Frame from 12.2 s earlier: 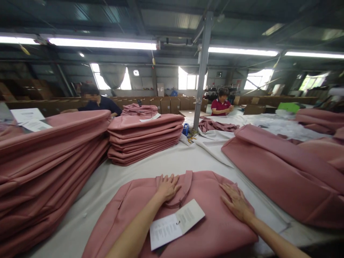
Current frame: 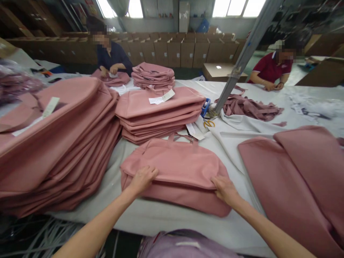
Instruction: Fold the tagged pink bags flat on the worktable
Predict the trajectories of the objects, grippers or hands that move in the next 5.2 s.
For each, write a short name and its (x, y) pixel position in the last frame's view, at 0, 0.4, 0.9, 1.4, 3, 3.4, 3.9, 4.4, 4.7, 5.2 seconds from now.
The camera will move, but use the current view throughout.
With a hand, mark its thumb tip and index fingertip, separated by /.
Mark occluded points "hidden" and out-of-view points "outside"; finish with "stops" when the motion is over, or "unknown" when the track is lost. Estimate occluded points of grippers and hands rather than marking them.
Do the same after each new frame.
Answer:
pink bag with paper tag: (175, 176) (171, 180) (167, 183) (165, 183) (170, 189) (186, 188) (185, 187) (178, 189) (179, 183) (176, 183)
left hand: (149, 180)/(154, 180) (148, 207)/(155, 203) (189, 211)/(201, 197) (189, 206)/(197, 193) (186, 224)/(197, 220) (172, 211)/(172, 200) (129, 188)/(132, 189) (128, 201)/(128, 199) (130, 189)/(123, 187) (161, 202)/(167, 187)
right hand: (219, 191)/(213, 189) (216, 202)/(210, 201) (226, 204)/(219, 201) (224, 200)/(220, 197) (205, 206)/(204, 193) (207, 205)/(205, 192) unknown

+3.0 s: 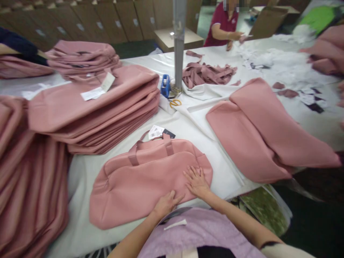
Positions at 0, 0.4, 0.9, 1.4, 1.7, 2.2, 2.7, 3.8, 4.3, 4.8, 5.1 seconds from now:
pink bag with paper tag: (150, 183) (166, 175) (162, 176) (156, 180) (158, 173) (157, 174) (159, 176) (159, 173) (156, 177) (155, 175) (154, 178)
left hand: (175, 203)/(184, 195) (154, 203)/(153, 193) (102, 203)/(108, 202) (107, 215)/(109, 212) (104, 203)/(96, 205) (146, 197)/(147, 182) (145, 197)/(147, 183) (161, 195)/(162, 180) stops

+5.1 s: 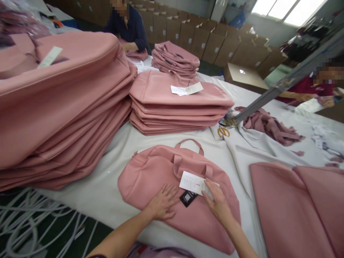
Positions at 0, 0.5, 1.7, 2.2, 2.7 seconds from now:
pink bag with paper tag: (178, 193) (180, 195) (180, 194) (178, 203) (179, 201)
left hand: (173, 213)/(181, 198) (164, 202)/(170, 202) (163, 167)/(164, 171) unknown
right hand: (206, 191)/(205, 179) (178, 216)/(176, 200) (211, 185)/(204, 179) (211, 211)/(204, 208) unknown

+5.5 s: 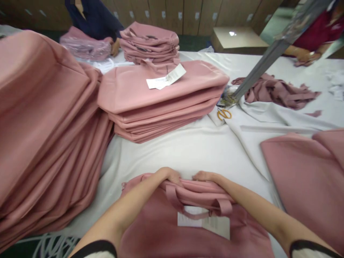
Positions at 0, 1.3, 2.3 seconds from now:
pink bag with paper tag: (191, 222) (189, 208) (209, 201)
left hand: (187, 192)/(183, 186) (211, 242)/(216, 213) (206, 234)/(219, 228)
right hand: (189, 177)/(191, 177) (290, 248)/(272, 256) (256, 220)/(254, 223)

